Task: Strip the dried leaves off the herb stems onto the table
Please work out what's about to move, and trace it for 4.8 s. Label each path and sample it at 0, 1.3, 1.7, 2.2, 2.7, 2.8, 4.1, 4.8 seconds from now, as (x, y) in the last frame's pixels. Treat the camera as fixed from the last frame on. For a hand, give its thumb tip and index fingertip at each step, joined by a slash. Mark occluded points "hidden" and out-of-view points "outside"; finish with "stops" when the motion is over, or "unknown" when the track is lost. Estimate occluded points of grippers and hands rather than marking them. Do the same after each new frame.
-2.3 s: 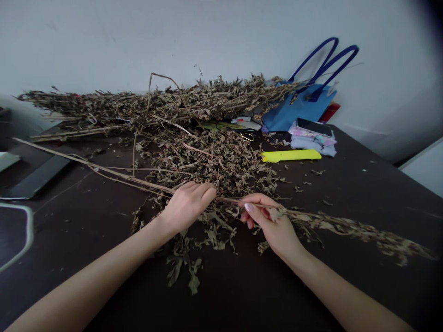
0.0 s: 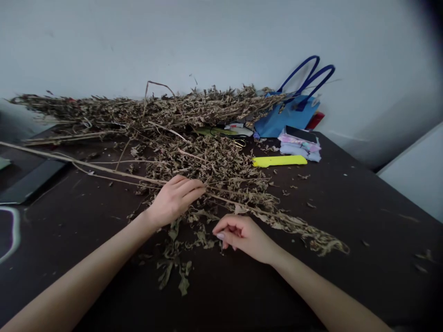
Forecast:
long branched dried herb stem: (183, 187) (167, 198) (168, 202) (171, 199) (166, 202) (166, 201) (166, 205) (164, 207)
left hand: (196, 194)/(207, 192) (179, 204)/(185, 202) (186, 225)/(194, 213) (199, 212)/(200, 237) (202, 218)/(205, 215) (204, 221)/(206, 218) (205, 232)/(214, 230) (205, 228)/(209, 233)
right hand: (219, 235)/(215, 236) (241, 242)/(242, 238) (240, 240)/(244, 241) (238, 238)/(242, 239) (232, 240)/(236, 241) (233, 239)/(237, 241) (227, 249)/(230, 248) (225, 251)/(228, 250)

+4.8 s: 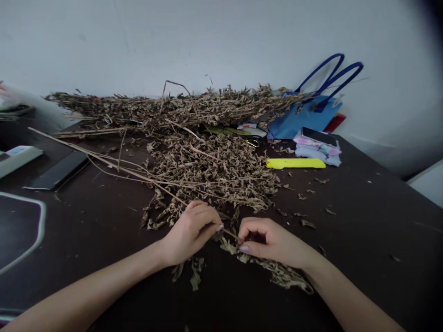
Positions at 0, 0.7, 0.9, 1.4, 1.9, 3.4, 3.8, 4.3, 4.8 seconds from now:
left hand: (220, 225)/(223, 230) (214, 218)/(213, 224) (210, 213)/(211, 217) (210, 215)/(217, 211) (214, 227)/(219, 230) (213, 220)/(217, 220) (215, 228)/(218, 232) (215, 230)/(219, 231) (216, 231)/(221, 233)
right hand: (241, 250)/(243, 250) (236, 252)/(241, 251) (236, 252)/(241, 252) (236, 252)/(239, 252) (236, 254)/(240, 252) (235, 255)/(238, 253) (240, 229)/(234, 235) (236, 234)/(224, 237) (234, 237)/(224, 239)

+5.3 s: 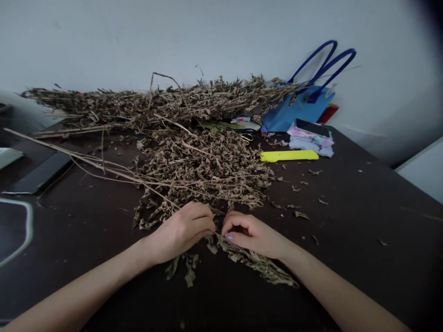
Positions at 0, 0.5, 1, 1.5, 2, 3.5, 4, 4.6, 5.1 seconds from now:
left hand: (211, 228)/(214, 233) (212, 229)/(214, 234) (209, 227)/(214, 233) (210, 228)/(215, 232) (212, 229)/(216, 231) (212, 227)/(218, 224) (210, 222)/(216, 224) (212, 224)/(217, 228) (210, 225)/(217, 228)
right hand: (227, 236)/(224, 240) (228, 243)/(225, 245) (227, 237)/(223, 242) (227, 234)/(221, 241) (227, 234)/(223, 241) (233, 242)/(231, 241) (234, 235)/(224, 233) (230, 232)/(229, 237) (233, 229)/(233, 236)

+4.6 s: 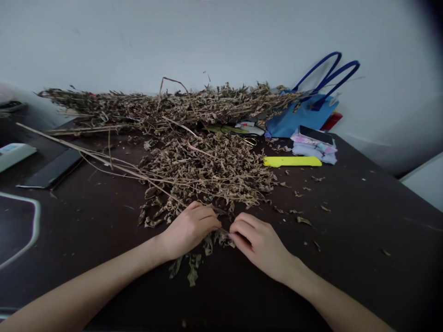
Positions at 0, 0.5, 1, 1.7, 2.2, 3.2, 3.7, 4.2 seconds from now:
right hand: (234, 234)/(233, 239) (237, 231)/(237, 238) (240, 225)/(240, 233) (241, 239)/(239, 237) (241, 230)/(243, 238) (236, 230)/(239, 239) (238, 222)/(241, 230) (243, 222)/(244, 229)

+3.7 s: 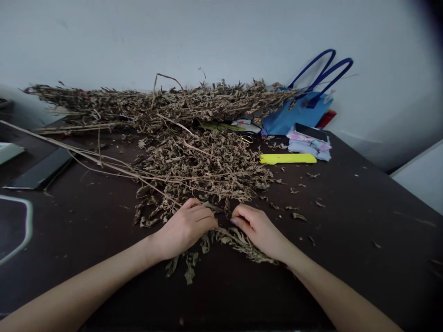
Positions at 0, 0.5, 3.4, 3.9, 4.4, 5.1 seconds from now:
long branched dried herb stem: (170, 196) (171, 197) (174, 195) (174, 194) (172, 194) (163, 183)
left hand: (210, 225)/(217, 230) (212, 224)/(220, 219) (210, 237)/(211, 230) (210, 237)/(211, 230) (212, 236)/(217, 221) (193, 206)/(202, 206)

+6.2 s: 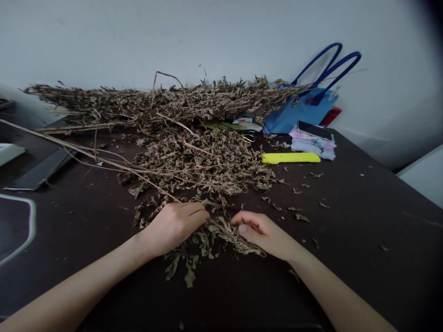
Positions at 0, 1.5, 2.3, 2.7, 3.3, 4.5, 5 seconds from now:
left hand: (203, 220)/(208, 220) (207, 220)/(211, 216) (202, 212)/(208, 209) (206, 215)/(208, 212) (206, 217)/(209, 214) (204, 217)/(208, 216) (204, 216)/(207, 218)
right hand: (237, 228)/(232, 231) (244, 228)/(245, 229) (246, 224)/(248, 230) (245, 230)/(236, 230) (238, 233)/(236, 234) (241, 222)/(245, 231) (243, 219)/(246, 229)

